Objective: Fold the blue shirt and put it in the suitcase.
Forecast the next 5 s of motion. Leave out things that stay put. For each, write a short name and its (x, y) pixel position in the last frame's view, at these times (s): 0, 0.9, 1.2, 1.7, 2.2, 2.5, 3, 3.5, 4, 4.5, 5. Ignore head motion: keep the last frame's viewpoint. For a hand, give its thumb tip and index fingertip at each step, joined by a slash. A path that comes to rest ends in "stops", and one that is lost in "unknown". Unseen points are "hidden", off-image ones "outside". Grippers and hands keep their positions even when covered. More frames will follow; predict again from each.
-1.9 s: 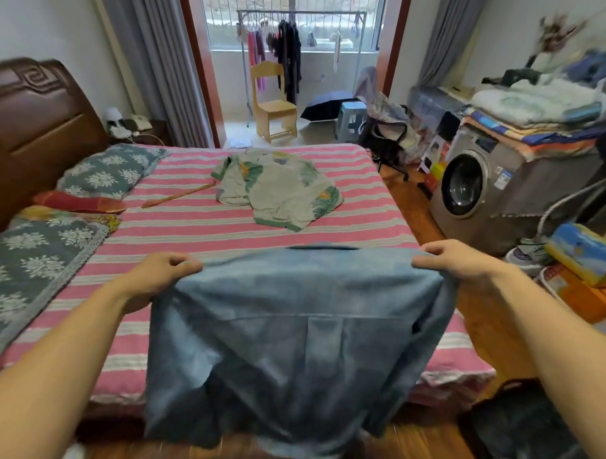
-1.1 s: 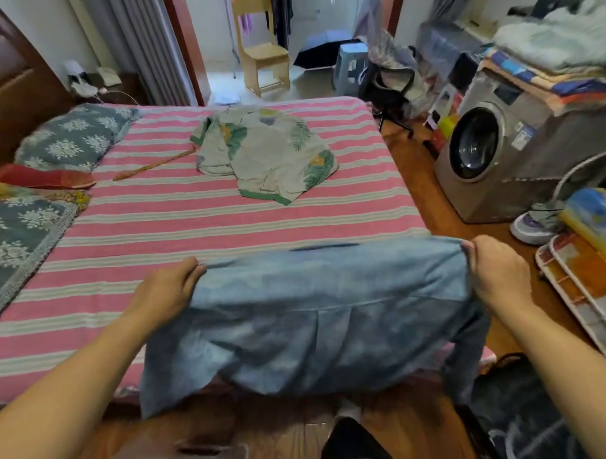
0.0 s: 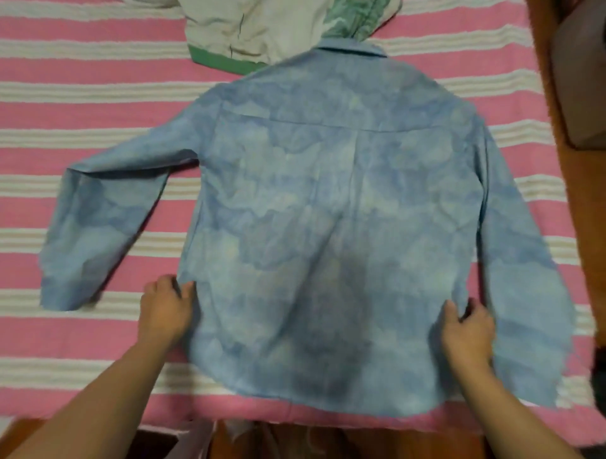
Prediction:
blue tie-dye shirt: (336, 227) (323, 258) (216, 249) (249, 238) (229, 239) (243, 236) (220, 239) (154, 224) (152, 233) (178, 230) (254, 259)
left hand: (187, 287)/(174, 293) (60, 246)/outside outside outside outside outside outside outside outside outside (170, 227)/(168, 204)
right hand: (442, 301)/(455, 307) (251, 254)/(252, 226) (164, 240)/(178, 191) (208, 251)/(204, 220) (170, 203)/(191, 189) (180, 178)/(166, 146) (126, 176)/(144, 149) (139, 239)/(141, 235) (122, 180)/(130, 166) (110, 166)/(133, 148) (294, 152)/(318, 143)

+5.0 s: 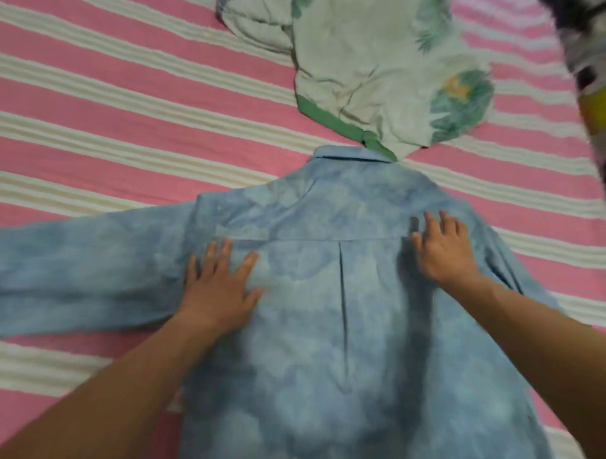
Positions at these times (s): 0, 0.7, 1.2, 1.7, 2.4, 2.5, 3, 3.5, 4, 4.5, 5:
blue tie-dye shirt: (355, 350) (367, 306) (380, 331) (400, 338) (434, 313) (455, 316) (388, 319) (403, 349) (381, 364) (382, 363) (390, 378)
left hand: (257, 291)/(250, 259) (311, 178)/(299, 163) (378, 255)/(368, 229) (496, 360)/(473, 340) (509, 339)/(491, 333) (500, 334)/(485, 326) (535, 337)/(518, 322) outside outside (236, 325)/(213, 335) (206, 288)/(190, 275)
right hand: (413, 236)/(428, 229) (452, 202)/(460, 190) (548, 373)/(565, 345) outside outside outside outside outside outside (521, 351)/(520, 352) (551, 330)/(563, 332)

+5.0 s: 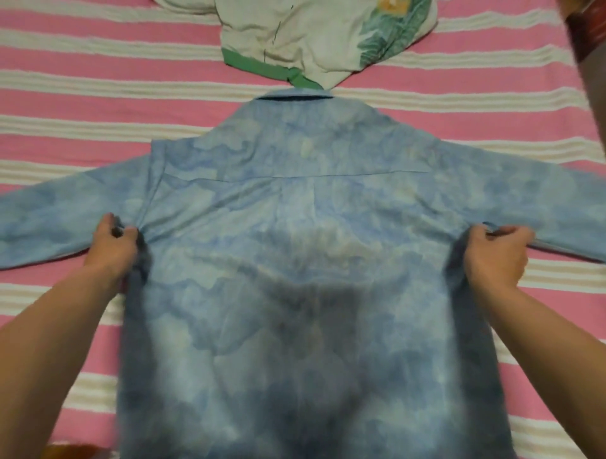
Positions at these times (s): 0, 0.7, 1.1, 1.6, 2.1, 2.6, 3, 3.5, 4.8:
blue tie-dye shirt: (308, 289) (299, 265) (299, 242) (299, 213) (300, 219) (300, 251) (297, 256) (303, 264) (431, 272)
left hand: (133, 225)/(123, 218) (194, 136)/(188, 116) (203, 141)/(192, 124) (270, 81)/(269, 96) (290, 129)/(283, 110) (216, 212)/(200, 198) (252, 323)/(251, 288) (190, 408)/(176, 383) (377, 149)/(392, 155)
right hand: (481, 228)/(501, 229) (390, 146)/(393, 113) (385, 123)/(391, 110) (322, 81)/(332, 87) (310, 113)/(319, 90) (346, 183)/(363, 163) (373, 307)/(389, 280) (516, 421)/(530, 404) outside

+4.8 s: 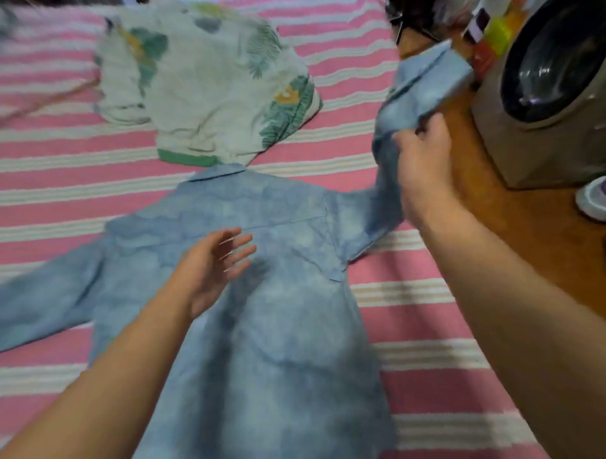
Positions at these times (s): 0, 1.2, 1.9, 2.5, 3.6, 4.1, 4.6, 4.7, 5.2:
blue tie-dye shirt: (246, 317) (220, 307) (227, 303) (221, 307) (214, 313) (194, 315) (117, 326) (104, 316) (257, 312)
left hand: (227, 234)/(242, 235) (176, 299)/(167, 292) (138, 307)/(135, 313) (184, 339)/(175, 313) (164, 395)/(179, 355) (4, 351)/(8, 355) outside outside (140, 336)/(144, 299)
right hand: (395, 133)/(402, 120) (298, 205)/(290, 203) (285, 221)/(288, 204) (259, 263)/(272, 240) (297, 270)/(302, 240) (147, 305)/(156, 278) (65, 284)/(97, 274) (27, 234)/(58, 235) (271, 302)/(275, 307)

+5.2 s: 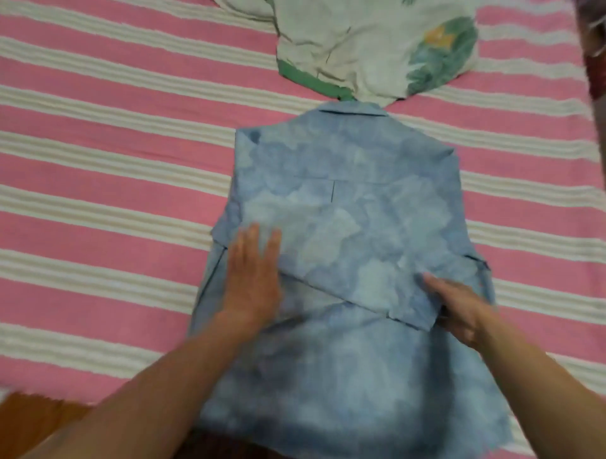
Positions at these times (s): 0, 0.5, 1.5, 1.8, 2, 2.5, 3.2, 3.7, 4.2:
blue tie-dye shirt: (350, 274) (349, 269) (354, 276) (346, 264) (348, 263) (344, 267) (333, 267) (338, 265) (333, 269)
left hand: (272, 275)/(272, 235) (209, 238)/(201, 240) (206, 234)/(211, 238) (193, 224)/(193, 231) (204, 220)/(201, 230) (207, 220)/(204, 235) (202, 232)/(200, 238) (204, 246)/(194, 249) (209, 255)/(197, 261)
right hand: (419, 277)/(414, 282) (352, 225)/(359, 214) (288, 189)/(301, 190) (342, 179)/(348, 185) (348, 210)/(366, 214) (455, 266)/(455, 275) (478, 271)/(483, 275) (486, 289)/(495, 294) (461, 241)/(462, 227)

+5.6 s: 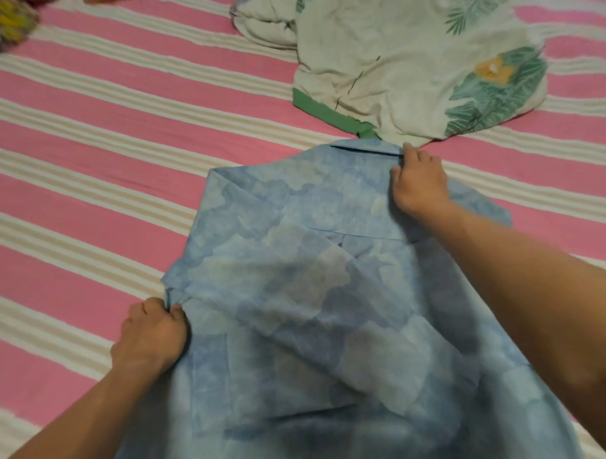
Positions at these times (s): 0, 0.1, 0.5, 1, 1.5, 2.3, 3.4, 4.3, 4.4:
blue tie-dye shirt: (336, 331) (338, 329) (343, 317) (337, 343) (330, 345) (337, 360) (334, 370) (341, 361) (355, 370)
left hand: (172, 305)/(158, 313) (174, 306)/(164, 320) (177, 300)/(167, 316) (178, 307)/(163, 310) outside outside outside/(130, 456) (190, 308)/(184, 313) (198, 351)/(192, 356)
right hand: (401, 168)/(410, 150) (379, 159)/(398, 137) (382, 158)/(387, 130) (277, 251)/(286, 219) outside outside (332, 410)/(354, 354) (533, 338)/(532, 342) (540, 295)/(542, 296)

